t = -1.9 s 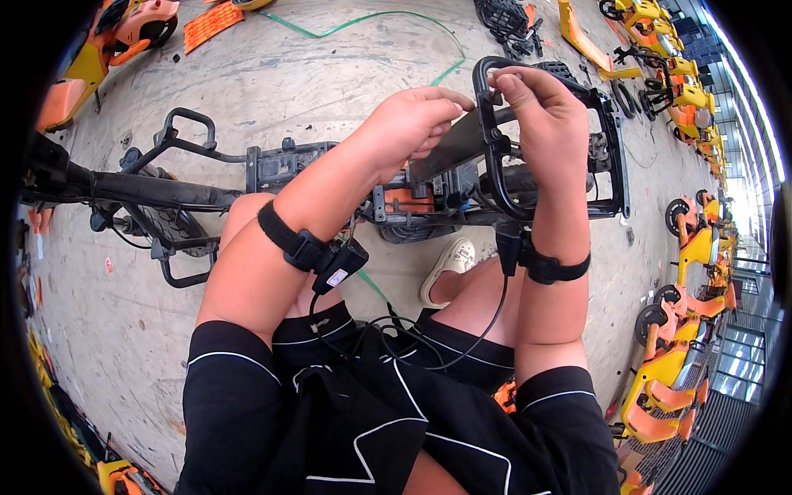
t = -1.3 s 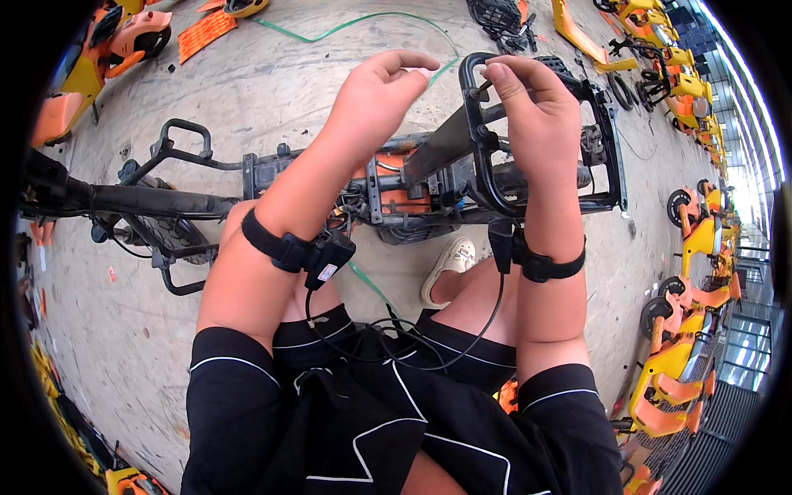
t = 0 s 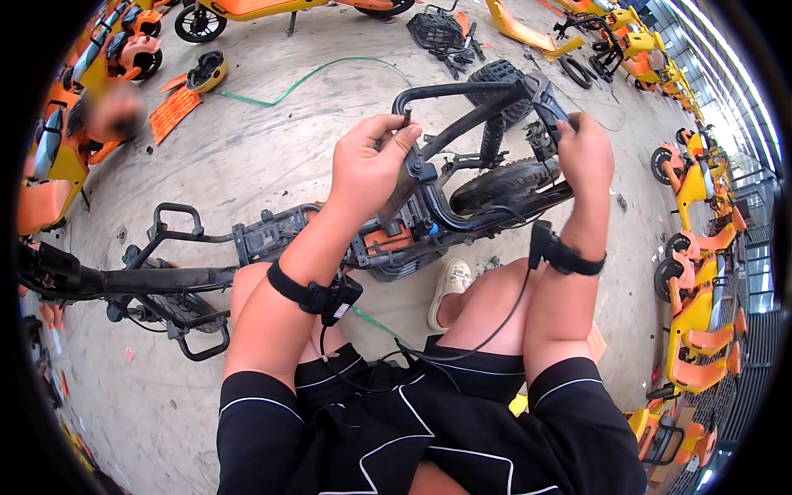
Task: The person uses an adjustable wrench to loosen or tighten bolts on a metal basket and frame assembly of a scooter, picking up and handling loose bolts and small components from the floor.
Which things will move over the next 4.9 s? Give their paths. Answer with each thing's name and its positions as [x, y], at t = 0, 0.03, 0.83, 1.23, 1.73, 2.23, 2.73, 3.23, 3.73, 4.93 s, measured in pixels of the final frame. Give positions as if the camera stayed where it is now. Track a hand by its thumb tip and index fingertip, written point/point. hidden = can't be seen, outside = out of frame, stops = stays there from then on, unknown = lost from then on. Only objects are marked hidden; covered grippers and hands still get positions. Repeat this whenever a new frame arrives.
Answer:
adjustable wrench: [556, 120] [554, 121] [468, 138] [463, 147] [458, 147] [433, 164] [352, 174] [326, 109] [324, 117] [324, 128]
left hand: [414, 134]/[408, 127] [415, 134]/[408, 127] [417, 134]/[411, 122] [410, 140]/[407, 126] [374, 135]/[384, 127] [377, 136]/[394, 122] [387, 146]/[366, 140] [401, 119]/[404, 124] [389, 118]/[391, 120] [411, 130]/[411, 131]
right hand: [560, 122]/[568, 124] [560, 121]/[567, 121] [489, 158]/[489, 146] [470, 170]/[472, 148] [446, 162]/[444, 147] [415, 189]/[409, 156] [291, 193]/[283, 192] [266, 103]/[262, 92] [261, 115]/[255, 112] [263, 128]/[262, 144]

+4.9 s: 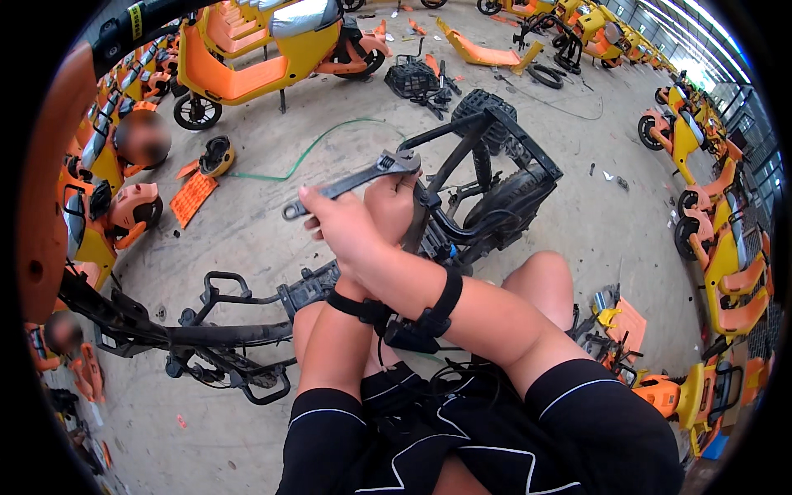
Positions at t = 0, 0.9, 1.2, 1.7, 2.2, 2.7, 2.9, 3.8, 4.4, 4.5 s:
adjustable wrench: [353, 182] [358, 168] [359, 192] [357, 181] [352, 190] [348, 175] [354, 182] [367, 137] [362, 120] [358, 118]
right hand: [304, 190]/[303, 203] [311, 166]/[306, 168] [316, 210]/[311, 208] [351, 175]/[346, 173] [335, 186]/[328, 185] [333, 170]/[330, 176] [337, 180]/[337, 181] [349, 123]/[347, 121] [347, 104]/[347, 99] [350, 102]/[347, 96]

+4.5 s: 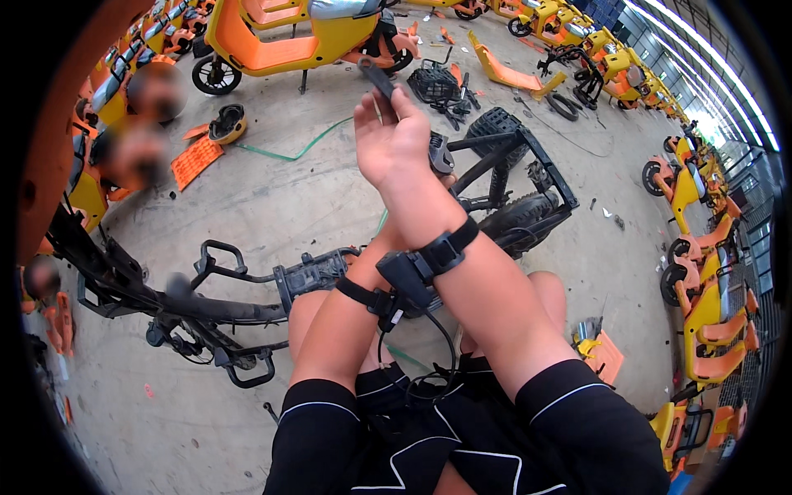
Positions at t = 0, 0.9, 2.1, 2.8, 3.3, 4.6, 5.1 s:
adjustable wrench: [403, 111] [579, 204] [550, 327] [511, 326] [527, 318] [454, 147] [447, 156]
left hand: [452, 178]/[453, 176] [422, 156]/[427, 159] [483, 207]/[480, 199] [505, 200]/[487, 192] [500, 235]/[501, 229] [399, 203]/[397, 205] [406, 207]/[403, 206]
right hand: [399, 94]/[396, 88] [583, 183]/[555, 191] [543, 325]/[541, 328] [507, 323]/[505, 333] [517, 317]/[514, 324] [450, 159]/[460, 153] [460, 162]/[457, 157]

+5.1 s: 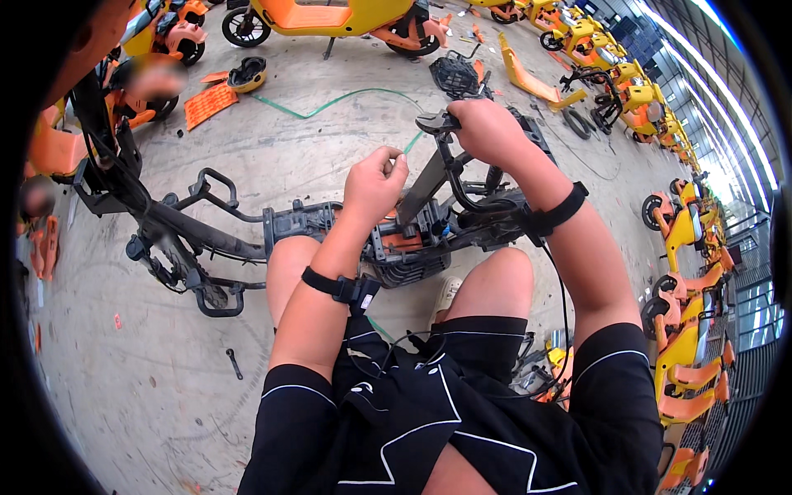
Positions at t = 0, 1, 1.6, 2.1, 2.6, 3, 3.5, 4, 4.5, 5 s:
adjustable wrench: [450, 121] [510, 154] [495, 155] [495, 151] [497, 150] [483, 148] [473, 147] [479, 150] [486, 149] [486, 144]
small dark bolt: [390, 163] [452, 129] [450, 129] [449, 130] [449, 135] [430, 136] [424, 137] [425, 137] hidden hidden
left hand: [403, 161]/[400, 161] [456, 138]/[448, 135] [453, 138]/[448, 134] [453, 139]/[448, 133] [452, 141]/[450, 135] [436, 139]/[435, 133] [435, 139]/[437, 135] [436, 139]/[438, 135] [443, 142]/[445, 138] [453, 137]/[451, 134]
right hand: [461, 129]/[460, 125] [484, 140]/[489, 149] [478, 137]/[475, 151] [478, 131]/[477, 147] [474, 132]/[472, 148] [459, 133]/[458, 148] [449, 134]/[460, 152] [453, 133]/[463, 154] [479, 168]/[492, 168] [510, 163]/[504, 142]

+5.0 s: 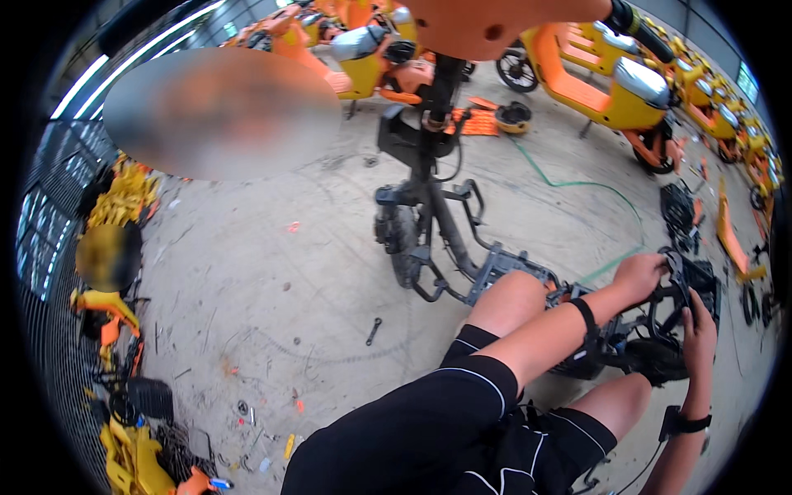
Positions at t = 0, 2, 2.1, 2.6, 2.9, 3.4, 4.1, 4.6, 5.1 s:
adjustable wrench: [682, 287] [684, 301] [687, 309] [677, 280] [680, 286] [676, 285] [673, 290] [680, 288] [672, 298]
small dark bolt: hidden hidden hidden [649, 256] [564, 301] [550, 319] [580, 335] [564, 339] [625, 269]
left hand: [665, 270]/[664, 266] [657, 270]/[656, 269] [654, 270]/[653, 269] [651, 263]/[647, 252] [565, 303]/[562, 298] [553, 324]/[551, 321] [581, 340]/[579, 335] [569, 349]/[553, 346] [635, 279]/[629, 267]
right hand: [690, 312]/[693, 292] [678, 307]/[685, 295] [676, 308]/[682, 296] [675, 299]/[679, 292] [675, 300]/[680, 285] [672, 304]/[675, 299] [670, 314]/[677, 297] [681, 317]/[686, 294] [677, 326]/[678, 301]

